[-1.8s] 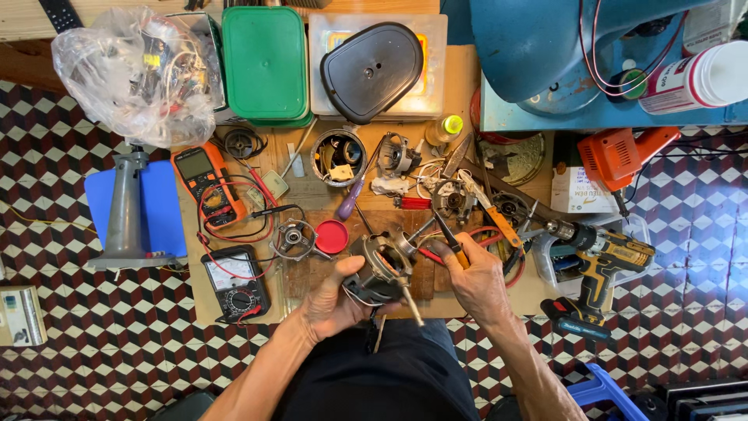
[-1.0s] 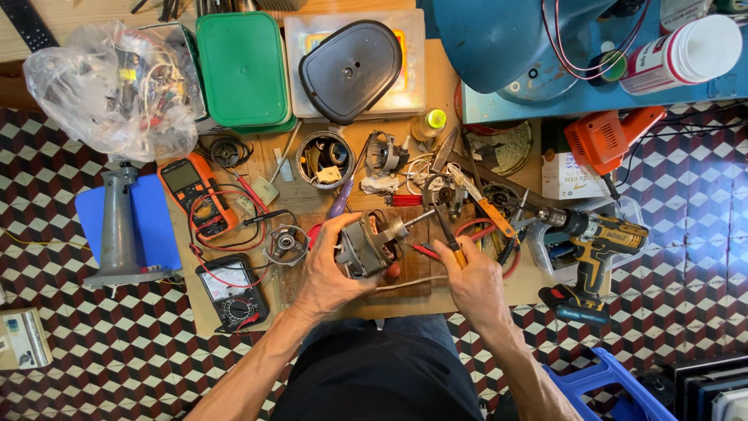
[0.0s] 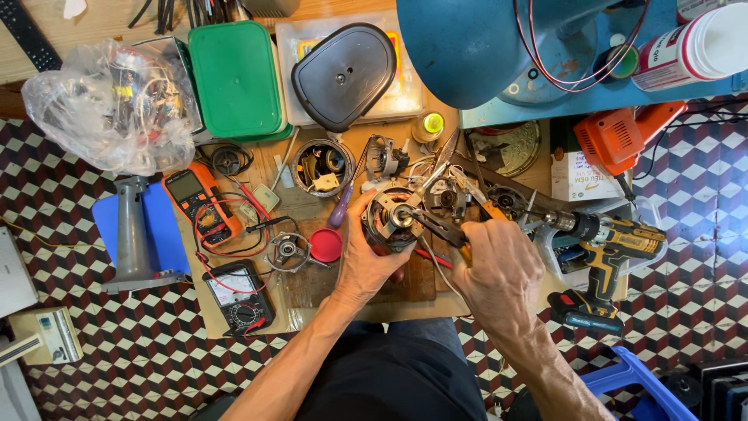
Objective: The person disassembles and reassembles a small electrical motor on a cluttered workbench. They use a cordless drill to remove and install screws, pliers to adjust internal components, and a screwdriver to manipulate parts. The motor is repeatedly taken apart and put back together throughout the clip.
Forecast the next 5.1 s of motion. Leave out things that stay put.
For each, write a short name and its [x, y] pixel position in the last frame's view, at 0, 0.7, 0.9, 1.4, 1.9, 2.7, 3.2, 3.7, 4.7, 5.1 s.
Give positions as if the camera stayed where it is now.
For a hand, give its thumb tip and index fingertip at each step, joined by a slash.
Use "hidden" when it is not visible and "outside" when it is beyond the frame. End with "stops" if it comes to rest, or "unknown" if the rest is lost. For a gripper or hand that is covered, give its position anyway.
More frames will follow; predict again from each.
small grey electric motor: [393, 220] [400, 229] [405, 226] [415, 205] [409, 202] [392, 218] [388, 223] [400, 213] [402, 218] [402, 225]
long-nose pliers with orange handles: [445, 230] [450, 273] [459, 280] [477, 248] [472, 252] [495, 210] [482, 212] [493, 206] [495, 207] [501, 216]
left hand: [414, 247]/[370, 191] [429, 248]/[377, 201] [434, 249]/[375, 196] [440, 237]/[387, 176] [428, 234]/[378, 171] [420, 251]/[355, 177] [418, 254]/[351, 190] [422, 248]/[365, 177] [420, 251]/[378, 186] [420, 253]/[377, 188]
right hand: [451, 244]/[467, 238] [456, 273]/[473, 261] [476, 273]/[489, 263] [494, 260]/[511, 258] [495, 271]/[505, 260] [461, 223]/[446, 192] [450, 231]/[439, 201] [465, 224]/[450, 198] [464, 228]/[456, 200] [461, 237]/[457, 207]

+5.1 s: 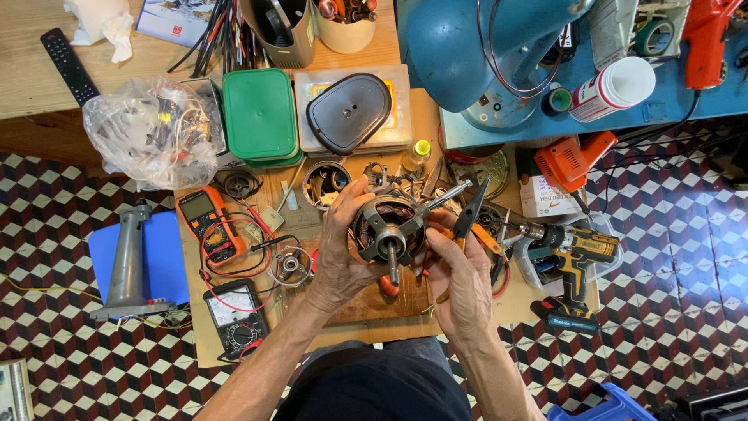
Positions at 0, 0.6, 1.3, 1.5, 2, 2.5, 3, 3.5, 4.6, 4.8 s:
small grey electric motor: [389, 230] [394, 233] [393, 232] [393, 231] [392, 231] [392, 231] [392, 231] [393, 231] [362, 226] [345, 220]
long-nose pliers with orange handles: [466, 219] [468, 222] [464, 220] [463, 220] [462, 220] [462, 220] [461, 222] [461, 222] [439, 268] [446, 260]
left hand: [405, 258]/[370, 196] [408, 263]/[374, 198] [406, 262]/[375, 198] [404, 261]/[375, 197] [403, 262]/[376, 200] [404, 262]/[377, 200] [404, 262]/[376, 200] [404, 263]/[376, 200] [359, 230]/[348, 208] [335, 223]/[334, 211]
right hand: [437, 236]/[432, 215] [440, 238]/[437, 219] [439, 238]/[436, 219] [439, 238]/[436, 221] [437, 238]/[434, 222] [437, 238]/[433, 222] [436, 236]/[434, 221] [436, 236]/[434, 222] [419, 281]/[417, 267] [439, 283]/[442, 275]

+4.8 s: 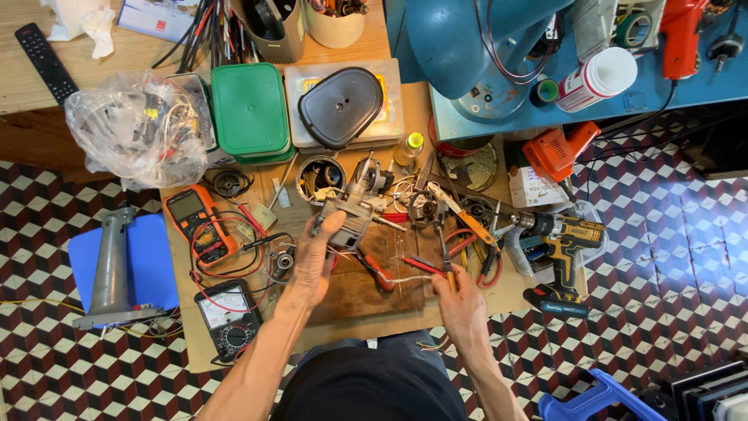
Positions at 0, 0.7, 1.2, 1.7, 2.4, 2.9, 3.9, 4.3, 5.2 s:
small grey electric motor: [346, 220] [330, 246] [356, 246] [369, 253] [364, 259] [366, 260] [370, 259] [369, 261] [356, 290]
long-nose pliers with orange handles: [446, 257] [405, 263] [405, 263] [405, 263] [405, 263] [405, 263] [405, 263] [405, 263] hidden
rusty hammer: [479, 199] [470, 186] [467, 181] [515, 183] [466, 309] [411, 291] [423, 278] [435, 265] [416, 241]
left hand: [337, 222]/[334, 211] [324, 243]/[328, 233] [338, 245]/[360, 238] [358, 254]/[370, 243] [368, 267]/[351, 235] [374, 270]/[356, 238] [372, 270]/[355, 238] [374, 275]/[356, 240] [352, 312]/[343, 261]
right hand: [440, 281]/[441, 273] [466, 199]/[469, 189] [451, 193]/[460, 186] [500, 175]/[502, 170] [461, 294]/[464, 275] [432, 288]/[427, 258] [427, 286]/[425, 259] [437, 280]/[436, 256] [444, 244]/[434, 234]

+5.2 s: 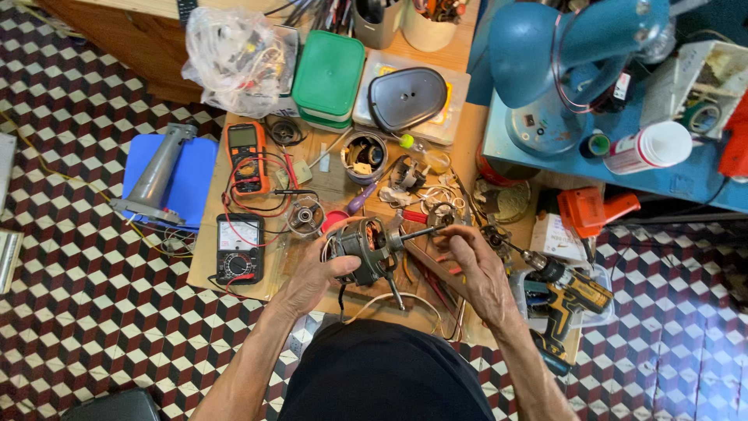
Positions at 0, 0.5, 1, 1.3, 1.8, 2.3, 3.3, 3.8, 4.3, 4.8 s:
small grey electric motor: [363, 250] [375, 262] [375, 255] [369, 259] [333, 260] [314, 270] [387, 281] [388, 274] [357, 267] [335, 265]
rusty hammer: [435, 267] [435, 267] [435, 267] [435, 267] [435, 267] [435, 267] [435, 267] [435, 267] [435, 267] [417, 250]
left hand: [354, 263]/[361, 225] [362, 276]/[379, 229] [344, 233]/[375, 218] [324, 242]/[371, 260] [311, 247]/[348, 242] [308, 287]/[305, 244] [401, 312]/[379, 249] [403, 303]/[378, 248] [365, 282]/[359, 257] [338, 272]/[337, 253]
right hand: [455, 244]/[447, 236] [449, 261]/[448, 268] [446, 246]/[436, 263] [391, 280]/[405, 273] [396, 292]/[397, 277] [427, 274]/[408, 293] [474, 269]/[462, 291] [467, 261]/[459, 288] [460, 248]/[453, 259] [421, 252]/[424, 246]

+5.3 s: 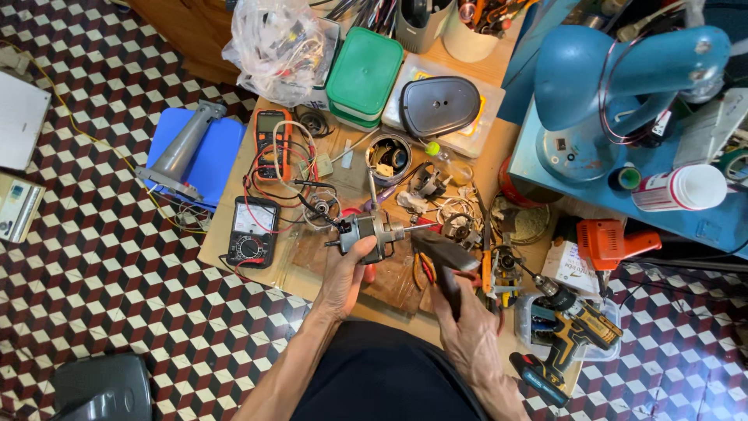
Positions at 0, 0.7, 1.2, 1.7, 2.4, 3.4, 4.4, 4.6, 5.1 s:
small grey electric motor: [366, 235] [369, 236] [380, 233] [360, 245] [230, 289] [278, 214] [268, 231] [268, 231] [249, 277]
rusty hammer: [448, 267] [441, 260] [439, 274] [413, 277] [447, 299] stops
left hand: [370, 239]/[368, 241] [377, 238]/[372, 234] [373, 218]/[387, 225] [341, 227]/[360, 235] [196, 281]/[232, 271] [296, 263]/[287, 196] [240, 202]/[271, 206] [241, 203]/[267, 206] [224, 246]/[246, 246]
right hand: [437, 290]/[445, 286] [432, 287]/[441, 271] [436, 294]/[442, 279] [414, 288]/[419, 280] [351, 291]/[364, 268] [248, 228]/[298, 170] [440, 201]/[461, 194] [424, 204]/[429, 201] [400, 220]/[403, 202]

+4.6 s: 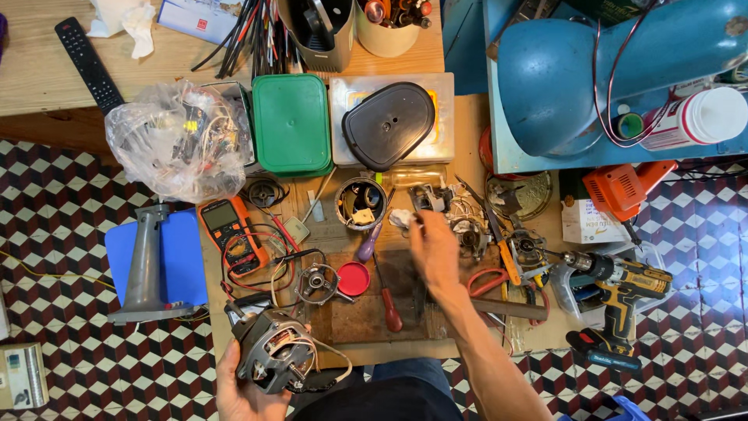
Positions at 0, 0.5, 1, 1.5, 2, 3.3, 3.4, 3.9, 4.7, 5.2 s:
small grey electric motor: [275, 349] [279, 378] [299, 341] [392, 333] [400, 353] [394, 359] [390, 366] [355, 378] [305, 395] [370, 358]
yellow and black cordless drill: [624, 290] [624, 290] [624, 290] [624, 290] [624, 290] [624, 290] [624, 290] [624, 290] [624, 290] [606, 279]
left hand: [230, 342]/[259, 318] [237, 366]/[258, 345] [261, 334]/[282, 314] [357, 300]/[379, 289] [372, 319]/[386, 310] [392, 347]/[389, 322] [382, 349]/[384, 326] [342, 346]/[355, 337] [258, 407]/[291, 356] [328, 366]/[353, 333]
right hand: [415, 224]/[419, 216] [396, 235]/[389, 216] [402, 246]/[403, 234] [426, 362]/[435, 347] [403, 364]/[414, 354] [406, 387]/[414, 377] [398, 394]/[407, 386] [353, 395]/[368, 389] [592, 300]/[619, 301] [581, 310]/[601, 301]

